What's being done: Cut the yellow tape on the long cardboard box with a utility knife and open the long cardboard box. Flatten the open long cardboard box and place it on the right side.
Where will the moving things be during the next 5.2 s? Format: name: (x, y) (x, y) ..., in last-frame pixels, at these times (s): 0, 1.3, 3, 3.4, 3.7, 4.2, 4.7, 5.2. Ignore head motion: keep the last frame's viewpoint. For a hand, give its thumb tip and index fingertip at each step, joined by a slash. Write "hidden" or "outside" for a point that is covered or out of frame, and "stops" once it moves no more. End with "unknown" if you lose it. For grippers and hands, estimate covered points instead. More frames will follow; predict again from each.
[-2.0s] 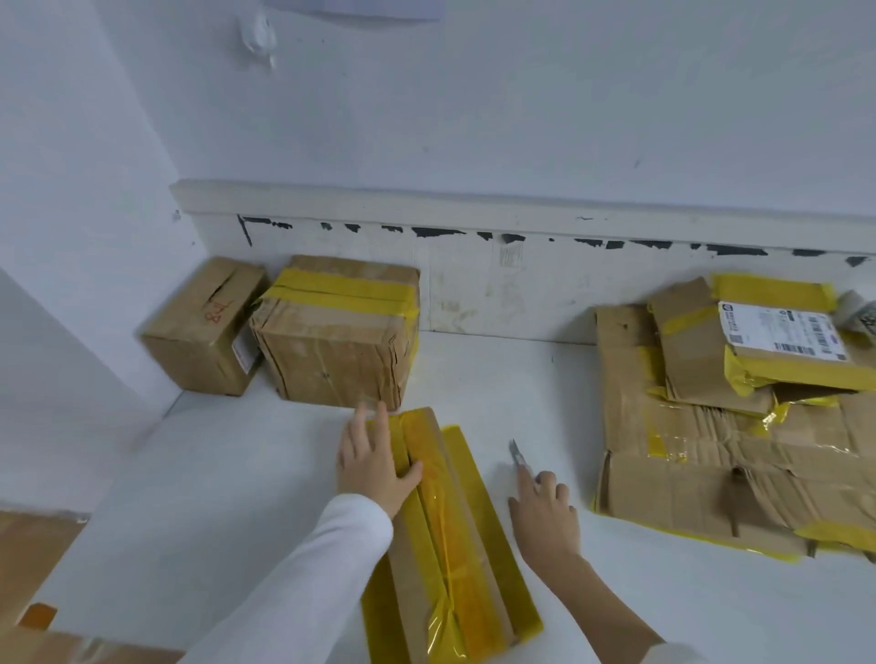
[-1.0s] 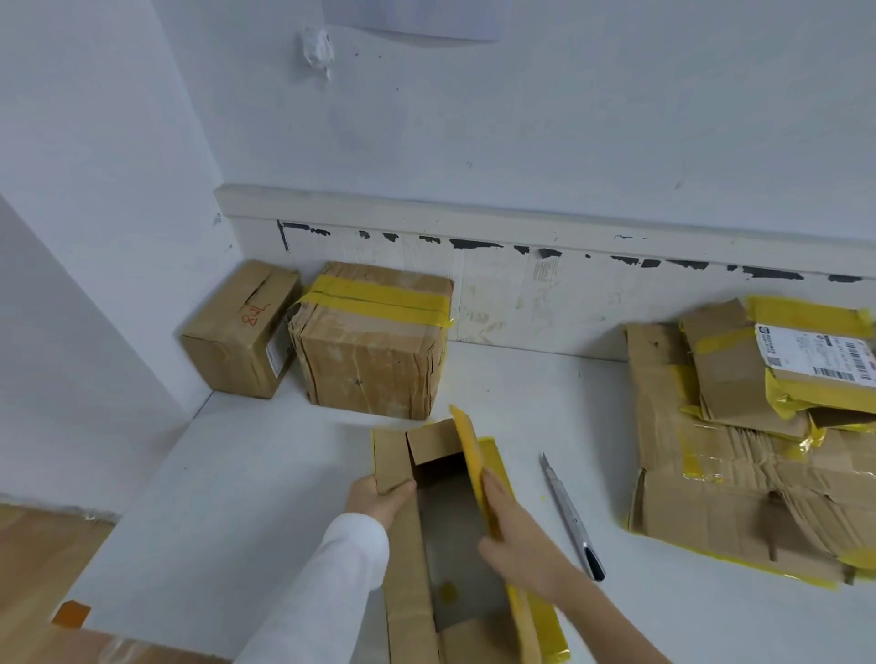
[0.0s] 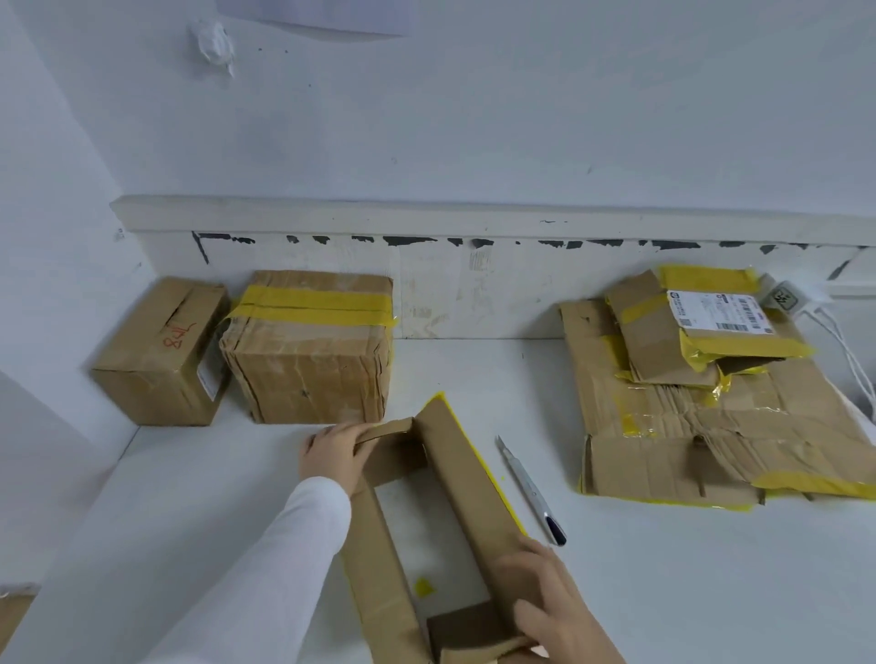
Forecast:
long cardboard box with yellow tape: (431, 541) (392, 423) (636, 375) (637, 371) (660, 340) (686, 327) stops
wide worn cardboard box with yellow tape: (312, 346) (312, 346) (312, 346) (312, 346) (312, 346) (312, 346) (338, 360) (352, 442)
left hand: (370, 428)/(371, 417) (258, 353)/(250, 380) (640, 348)/(613, 319) (639, 344)/(610, 315) (612, 324)/(593, 298) (301, 311)/(293, 288) (259, 321)/(248, 305) (265, 384)/(278, 360)
right hand: (527, 586)/(503, 596) (492, 394)/(503, 387) (677, 335)/(686, 314) (681, 328)/(691, 306) (698, 303)/(704, 285) (535, 290)/(548, 270) (370, 323)/(395, 302) (462, 439)/(457, 427)

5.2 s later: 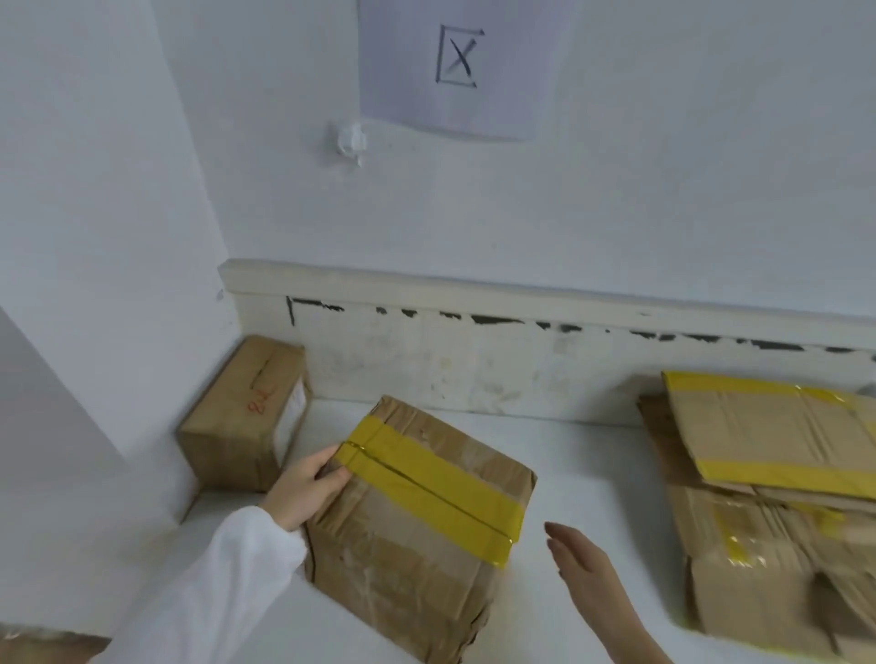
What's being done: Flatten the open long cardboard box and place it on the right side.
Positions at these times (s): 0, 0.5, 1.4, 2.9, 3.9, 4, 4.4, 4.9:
utility knife: hidden (613, 595) (414, 478) (592, 643) (623, 564) (623, 562) (636, 607) outside
wide worn cardboard box with yellow tape: (418, 527) (447, 556) (459, 551) (438, 557) (412, 579) stops
left hand: (349, 466)/(363, 439) (375, 493)/(383, 461) (386, 469)/(390, 477) (374, 474)/(377, 482) (466, 561)/(437, 490) (454, 563)/(434, 491) (462, 559)/(435, 492) (457, 571)/(434, 494)
right hand: (552, 548)/(542, 530) (594, 588)/(618, 583) (449, 469)/(408, 437) outside/(556, 613) (571, 541)/(541, 519) (572, 539)/(541, 529) (580, 589)/(547, 579) outside/(557, 613)

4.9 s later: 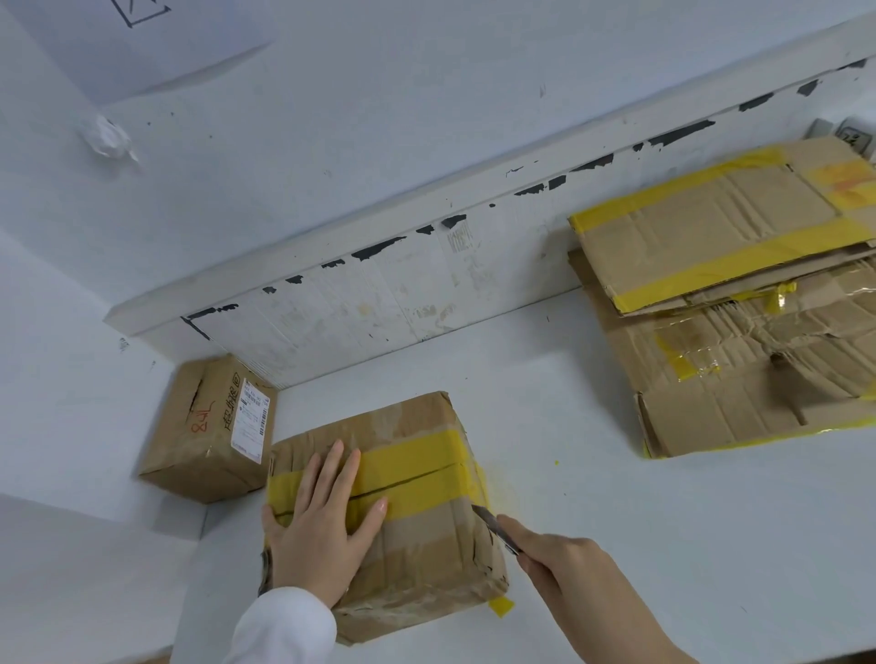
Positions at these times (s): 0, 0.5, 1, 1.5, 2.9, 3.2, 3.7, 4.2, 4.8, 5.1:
utility knife: (509, 541) (516, 525) (383, 469) (386, 359) (540, 501) (560, 535) (624, 559) (552, 488) (533, 464) (546, 530)
wide worn cardboard box with yellow tape: (383, 515) (372, 505) (362, 500) (362, 505) (408, 484) (410, 488) (408, 489) (326, 518) (382, 508) (447, 486)
left hand: (380, 500)/(353, 440) (315, 442)/(297, 428) (301, 516)/(292, 472) (382, 604)/(392, 509) (454, 467)/(414, 414) (452, 465)/(413, 413) (493, 538)/(465, 470) (412, 459)/(352, 422) (351, 476)/(310, 433) (399, 457)/(324, 431)
right hand: (517, 539)/(476, 501) (504, 527)/(495, 482) (402, 463)/(390, 422) (424, 349)/(411, 329) (544, 484)/(520, 476) (566, 524)/(536, 490) (606, 550)/(582, 535) (568, 497)/(566, 442) (568, 473)/(556, 430) (536, 402)/(537, 380)

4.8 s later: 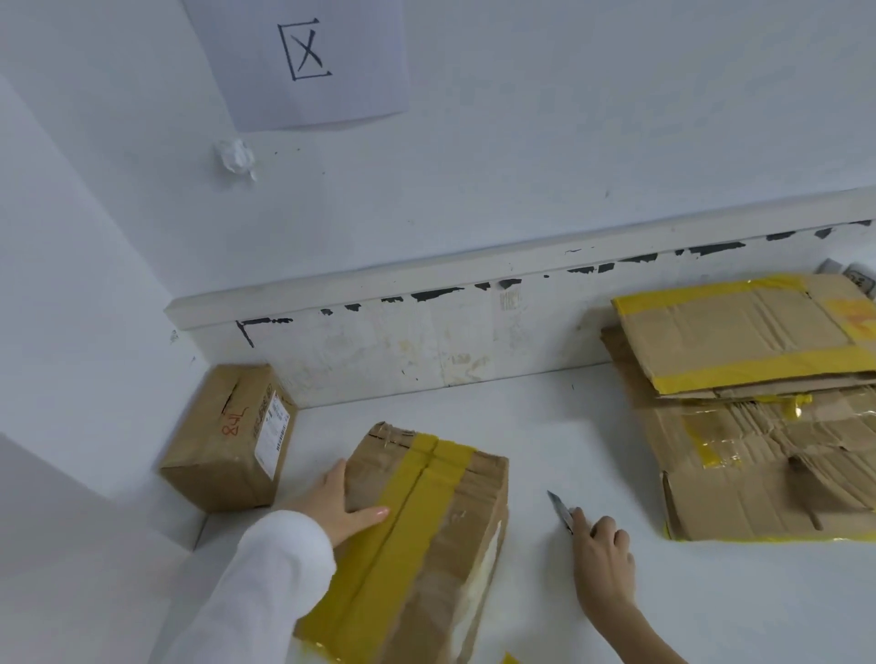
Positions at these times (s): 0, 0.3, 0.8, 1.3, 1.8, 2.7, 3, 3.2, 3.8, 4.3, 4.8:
utility knife: (571, 523) (600, 586) (600, 586) (600, 586) (600, 586) (600, 586) (600, 586) (600, 586) (600, 586) (600, 586) (590, 521)
wide worn cardboard box with yellow tape: (408, 545) (480, 532) (478, 536) (480, 540) (496, 529) (474, 536) (480, 534) (473, 528) (428, 450) (443, 516) (453, 525)
left hand: (386, 505)/(344, 456) (437, 494)/(365, 456) (439, 498)/(363, 456) (438, 496)/(365, 456) (481, 518)/(428, 438) (351, 540)/(352, 493) (398, 531)/(391, 513) (388, 529)/(378, 492) (334, 520)/(322, 455) (359, 524)/(311, 498) (369, 541)/(327, 512)
right hand: (588, 541)/(579, 496) (572, 463)/(571, 443) (470, 516)/(487, 434) (507, 459)/(487, 401) (567, 434)/(547, 413) (550, 460)/(562, 470) (511, 480)/(534, 495) (518, 478)/(520, 467) (478, 467)/(476, 425) (539, 600)/(517, 544) (611, 541)/(598, 506)

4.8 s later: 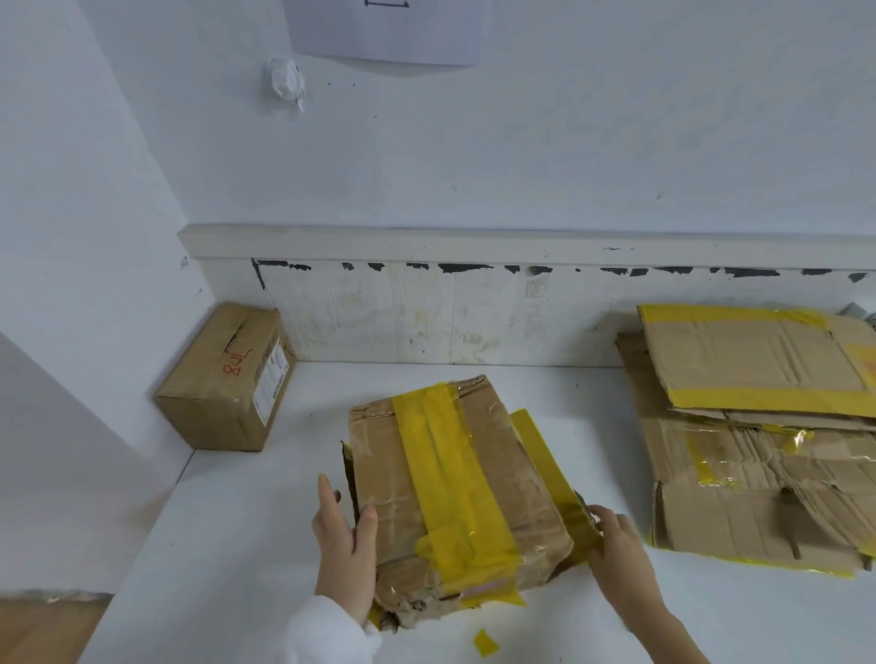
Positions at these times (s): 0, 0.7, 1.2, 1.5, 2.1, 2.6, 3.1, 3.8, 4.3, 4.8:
utility knife: (591, 518) (596, 500) (379, 411) (366, 401) (376, 431) (438, 534) (559, 605) (621, 463) (596, 457) (595, 493)
wide worn cardboard box with yellow tape: (452, 500) (441, 494) (433, 494) (434, 494) (438, 496) (444, 492) (436, 499) (412, 513) (420, 506) (420, 506)
left hand: (367, 502)/(326, 467) (363, 441)/(320, 388) (351, 411)/(348, 395) (378, 388)/(374, 390) (380, 389)/(377, 390) (379, 392)/(374, 394) (354, 399)/(349, 415) (436, 495)/(413, 423) (480, 561)/(437, 457) (474, 539)/(440, 458)
right hand: (597, 539)/(588, 503) (583, 501)/(578, 480) (459, 445)/(420, 382) (447, 435)/(417, 377) (455, 458)/(438, 450) (495, 539)/(467, 513) outside/(508, 620) (541, 454)/(520, 448) (526, 463)/(508, 459) (530, 514)/(507, 471)

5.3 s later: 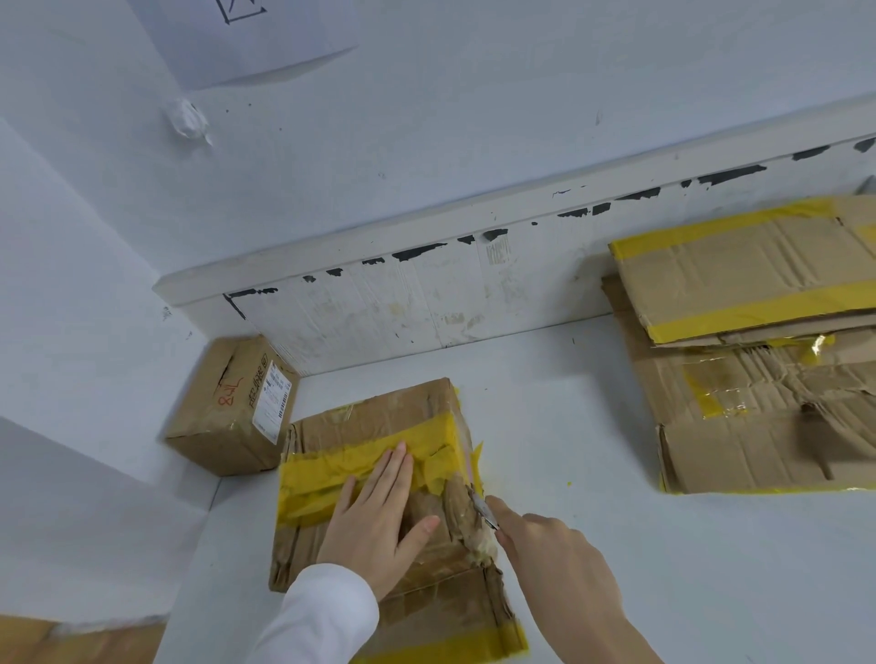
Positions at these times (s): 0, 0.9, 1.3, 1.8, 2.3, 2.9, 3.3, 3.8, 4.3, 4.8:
utility knife: (489, 516) (475, 471) (462, 418) (379, 393) (412, 352) (487, 414) (487, 418) (509, 466) (523, 498) (572, 505)
wide worn cardboard box with yellow tape: (381, 504) (379, 511) (372, 494) (361, 518) (380, 489) (393, 484) (391, 489) (390, 492) (393, 497) (398, 497)
left hand: (426, 520)/(406, 445) (305, 535)/(230, 487) (266, 503)/(241, 479) (367, 605)/(320, 520) (428, 483)/(434, 448) (407, 448)/(378, 408) (408, 447)/(380, 408) (411, 451)/(381, 411) (412, 452)/(383, 411) (402, 441)/(369, 392)
right hand: (510, 519)/(482, 473) (445, 479)/(472, 440) (437, 436)/(467, 390) (370, 398)/(383, 403) (392, 363)/(401, 366) (490, 405)/(497, 429) (491, 409)/(496, 420) (512, 460)/(508, 454) (521, 494)/(516, 476) (590, 521)/(595, 471)

